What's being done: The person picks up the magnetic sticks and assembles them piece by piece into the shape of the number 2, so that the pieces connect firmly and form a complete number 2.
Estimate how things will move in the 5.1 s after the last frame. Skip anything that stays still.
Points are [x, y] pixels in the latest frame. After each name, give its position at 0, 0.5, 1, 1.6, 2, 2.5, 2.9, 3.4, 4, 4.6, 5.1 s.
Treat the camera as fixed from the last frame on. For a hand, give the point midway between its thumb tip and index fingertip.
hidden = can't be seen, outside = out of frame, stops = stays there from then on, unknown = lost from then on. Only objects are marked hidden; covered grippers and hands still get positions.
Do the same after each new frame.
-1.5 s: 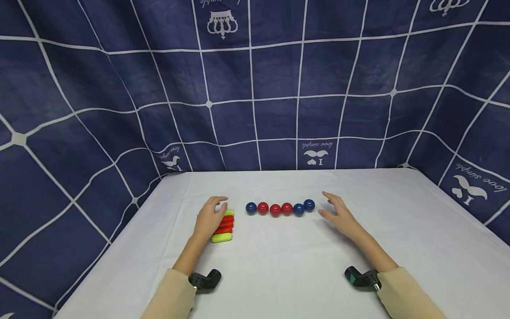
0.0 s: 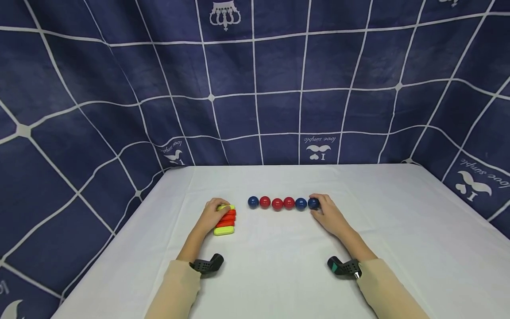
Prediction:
yellow magnetic stick: [227, 207] [226, 207] [233, 194] [284, 216] [289, 220] [286, 217] [286, 219] stops
blue magnetic ball: [314, 203] [315, 204] [316, 204] [318, 203] [317, 207] [303, 216] [301, 219] stops
blue magnetic ball: [253, 202] [253, 202] [253, 202] [253, 202] [253, 202] [253, 202] [253, 202] [253, 202] [254, 203] [255, 203] [273, 214]
left hand: [225, 207] [225, 206] [234, 192] [288, 217] [292, 222] [288, 220] [287, 221] [289, 222] [267, 205] [255, 204] [272, 211]
right hand: [310, 205] [311, 206] [312, 205] [315, 202] [313, 205] [301, 215] [299, 219] stops

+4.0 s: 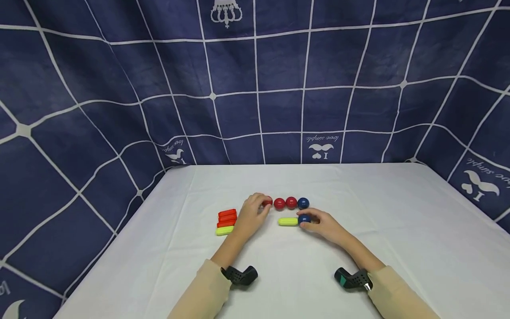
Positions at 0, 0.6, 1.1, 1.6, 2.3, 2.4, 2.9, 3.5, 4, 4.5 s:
blue magnetic ball: [256, 202] [256, 203] [275, 214] [275, 219] stops
red magnetic stick: [227, 213] [227, 213] [227, 213] [227, 213] [227, 213] [227, 213] [227, 213] [225, 212] [222, 212] [235, 205]
left hand: [269, 205] [257, 204] [274, 211] [276, 220] [278, 221] [278, 222] [258, 208] [223, 209] [217, 212] [231, 205]

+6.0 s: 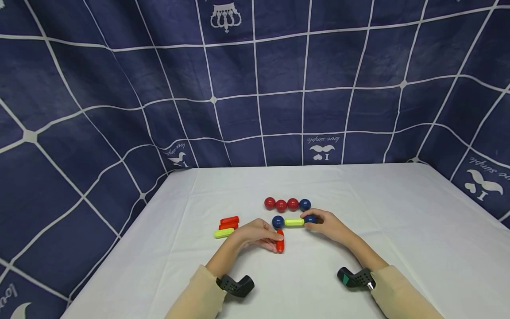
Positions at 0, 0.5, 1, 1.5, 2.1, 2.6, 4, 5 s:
red magnetic stick: [280, 241] [305, 246] [312, 239] [314, 237] stops
red magnetic ball: [270, 203] [270, 203] [270, 203] [270, 203] [270, 203] [272, 203] [264, 201] [306, 250]
left hand: [281, 244] [306, 248] [313, 241] [314, 239] [305, 232] [272, 200] [265, 199] [309, 254]

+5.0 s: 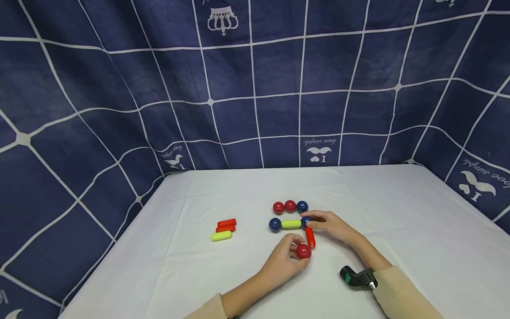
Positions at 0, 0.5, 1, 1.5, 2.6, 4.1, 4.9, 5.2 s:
red magnetic ball: [304, 252] [310, 256] [313, 252] stops
red magnetic stick: [227, 222] [227, 222] [227, 222] [227, 222] [227, 222] [256, 226] [294, 255] [295, 252]
left hand: [306, 255] [312, 261] [313, 257] [315, 256] [240, 211] [256, 228] [295, 260] [296, 258]

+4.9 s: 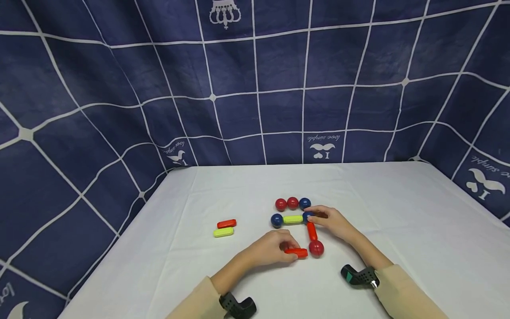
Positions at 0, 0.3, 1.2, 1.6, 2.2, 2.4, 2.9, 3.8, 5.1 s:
red magnetic ball: [280, 205] [280, 205] [280, 205] [280, 205] [280, 205] [281, 205] [278, 204] [274, 198] [278, 248]
left hand: [297, 258] [298, 256] [299, 255] [297, 247] [274, 206] [277, 200] [276, 198] [274, 197] [281, 253]

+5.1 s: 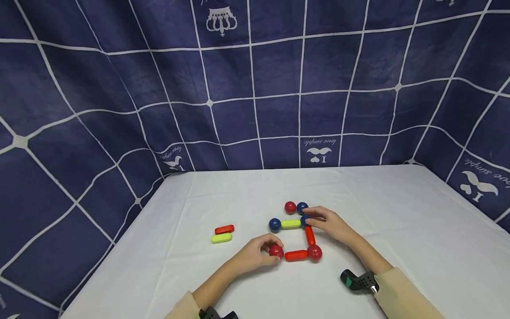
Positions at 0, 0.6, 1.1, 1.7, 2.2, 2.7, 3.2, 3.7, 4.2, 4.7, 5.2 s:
red magnetic ball: [315, 253] [313, 253] [312, 254] [311, 251] [311, 250] [311, 247] [312, 247] [311, 244] stops
red magnetic stick: [296, 255] [296, 255] [296, 255] [294, 252] [294, 250] [292, 248] [293, 249] [292, 247] stops
right hand: [303, 218] [292, 246] [291, 262] [291, 256] [291, 254] [300, 252] [302, 252] [303, 247] [303, 237] [301, 243] [303, 247]

